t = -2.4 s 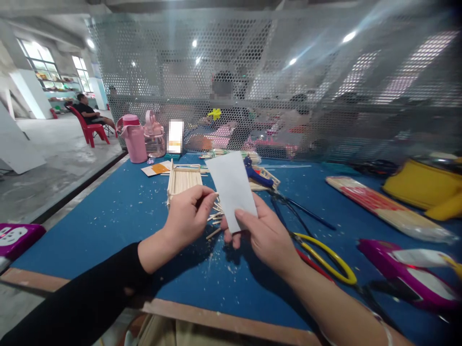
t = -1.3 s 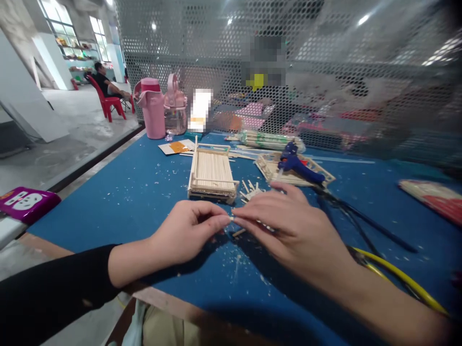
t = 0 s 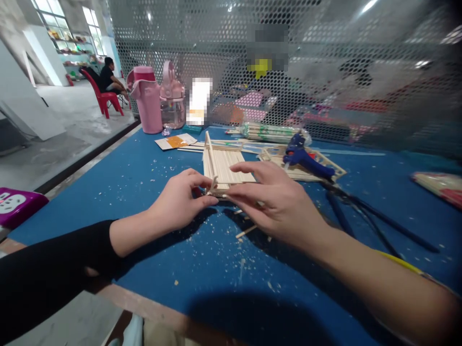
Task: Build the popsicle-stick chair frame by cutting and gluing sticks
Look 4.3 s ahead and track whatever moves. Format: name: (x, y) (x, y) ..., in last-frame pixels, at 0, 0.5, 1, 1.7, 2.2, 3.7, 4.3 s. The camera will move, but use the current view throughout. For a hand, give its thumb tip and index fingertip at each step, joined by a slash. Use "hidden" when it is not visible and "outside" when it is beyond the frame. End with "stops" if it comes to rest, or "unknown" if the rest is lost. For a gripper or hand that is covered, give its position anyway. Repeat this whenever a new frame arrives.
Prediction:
wooden stick chair frame with upright posts: (227, 168) (225, 167) (223, 169) (221, 169) (223, 170) (211, 168) (210, 167)
short wooden stick piece: (223, 191) (217, 186) (220, 188) (218, 184) hidden (215, 184) (214, 184)
left hand: (214, 197)/(216, 191) (215, 192)/(218, 188) (216, 189)/(219, 188) (215, 193)/(218, 189) (212, 189)/(217, 191) (205, 192)/(208, 194) (206, 193)/(208, 194)
right hand: (235, 192)/(226, 194) (228, 188)/(215, 187) (226, 188)/(226, 168) (219, 184)/(222, 167) (234, 186)/(226, 160) (211, 189)/(213, 192) (211, 187)/(213, 191)

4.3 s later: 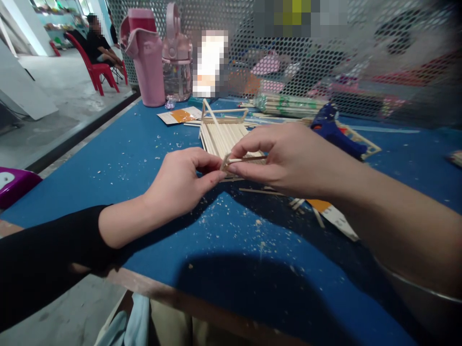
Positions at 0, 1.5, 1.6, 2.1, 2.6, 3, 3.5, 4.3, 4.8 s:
wooden stick chair frame with upright posts: (227, 141) (233, 146) (233, 146) (233, 145) (232, 145) (232, 145) (239, 144) stops
blue hot glue gun: (335, 133) (335, 133) (335, 133) (335, 133) (335, 133) (335, 133) (335, 133) (343, 117) (383, 102)
short wooden stick piece: (232, 161) (229, 166) (228, 166) (229, 166) (227, 164) (233, 166) (253, 174) hidden hidden
left hand: (222, 172)/(225, 173) (223, 170)/(228, 171) (223, 170)/(228, 172) (224, 170)/(227, 172) (225, 169)/(226, 172) (225, 171)/(226, 166) (241, 174)/(249, 177) (208, 137)/(210, 149) (210, 144)/(212, 158)
right hand: (229, 164)/(229, 170) (238, 171)/(224, 165) (235, 171)/(222, 165) (234, 169)/(223, 166) (229, 166)/(224, 168) (235, 166)/(232, 170) (260, 169)/(247, 178) (340, 123)/(347, 115) (384, 92)/(352, 112)

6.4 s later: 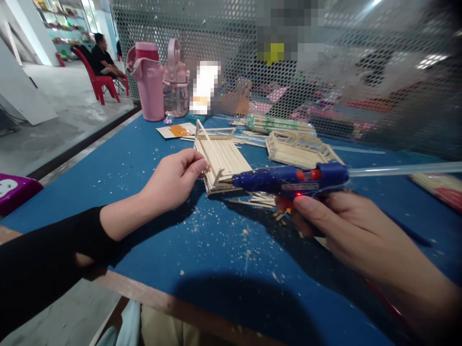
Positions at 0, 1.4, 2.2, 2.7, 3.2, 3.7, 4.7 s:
blue hot glue gun: (296, 182) (349, 137) (321, 144) (303, 149) stops
short wooden stick piece: hidden hidden hidden (232, 181) (226, 179) (222, 178) hidden
left hand: (204, 162)/(207, 170) (205, 158)/(205, 168) (225, 175)/(228, 176) (230, 175)/(230, 177) (211, 188)/(211, 173) (214, 188)/(211, 182) (213, 185)/(212, 182)
right hand: (289, 193)/(284, 214) (329, 147)/(348, 151) (287, 141)/(278, 141) (229, 182)/(227, 183) (235, 179)/(227, 181) (229, 181)/(225, 185) (233, 183)/(230, 158)

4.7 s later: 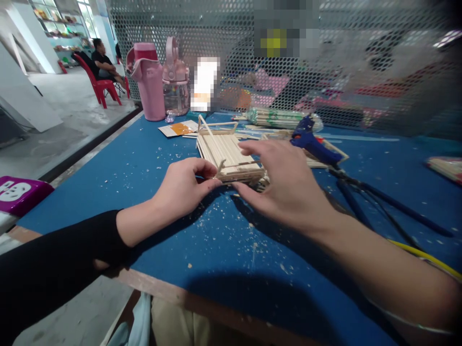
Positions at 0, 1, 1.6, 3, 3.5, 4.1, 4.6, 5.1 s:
left hand: (217, 181)/(216, 178) (215, 182)/(214, 180) (215, 181)/(215, 180) (216, 180)/(215, 178) (215, 180)/(215, 178) (216, 183)/(213, 176) (197, 180)/(205, 174) (203, 176)/(207, 174)
right hand: (237, 177)/(233, 153) (217, 171)/(222, 178) (218, 171)/(222, 179) (220, 171)/(223, 176) (218, 173)/(223, 177) (257, 129)/(250, 111) (365, 245)/(377, 251) (356, 199)/(350, 196)

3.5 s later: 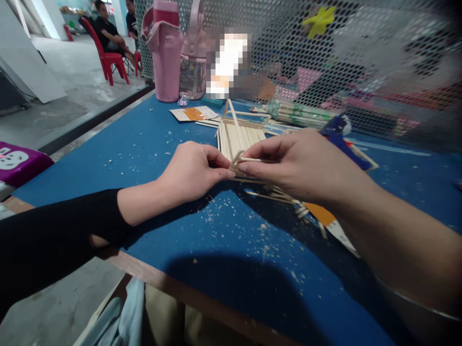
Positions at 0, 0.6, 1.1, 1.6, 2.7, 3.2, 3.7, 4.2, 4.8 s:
wooden stick chair frame with upright posts: (243, 145) (249, 150) (250, 150) (250, 150) (252, 144) (254, 144) (250, 144) (249, 144) (256, 143)
blue hot glue gun: (342, 138) (342, 138) (342, 138) (342, 138) outside (447, 162) (387, 168) (395, 168) outside
left hand: (231, 174)/(230, 171) (231, 176)/(228, 169) (210, 171)/(221, 166) (217, 168)/(222, 165) (231, 165)/(224, 175) (234, 168)/(227, 177) (236, 168)/(227, 176) (236, 167)/(227, 176) (234, 163)/(226, 173)
right hand: (236, 166)/(240, 171) (299, 118)/(291, 95) (386, 262)/(398, 270) (388, 212)/(379, 208) outside (404, 178)/(374, 213) (371, 177)/(350, 209) (374, 183)/(349, 208) (434, 144)/(425, 183)

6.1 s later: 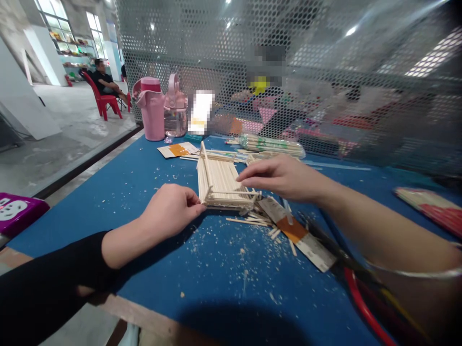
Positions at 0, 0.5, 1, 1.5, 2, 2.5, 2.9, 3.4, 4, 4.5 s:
wooden stick chair frame with upright posts: (222, 184) (220, 183) (226, 185) (230, 195) (226, 192) (225, 187) (220, 182) stops
left hand: (202, 206)/(199, 215) (204, 206)/(197, 214) (211, 201)/(188, 212) (225, 182)/(241, 188) (231, 195)/(236, 199) unknown
right hand: (241, 182)/(236, 185) (225, 186)/(229, 189) (280, 176)/(277, 178) (262, 213)/(249, 216) (257, 210)/(244, 212) (261, 208)/(247, 209) (259, 208)/(250, 204) (231, 176)/(228, 174) (226, 190)/(233, 175) (223, 185)/(222, 186)

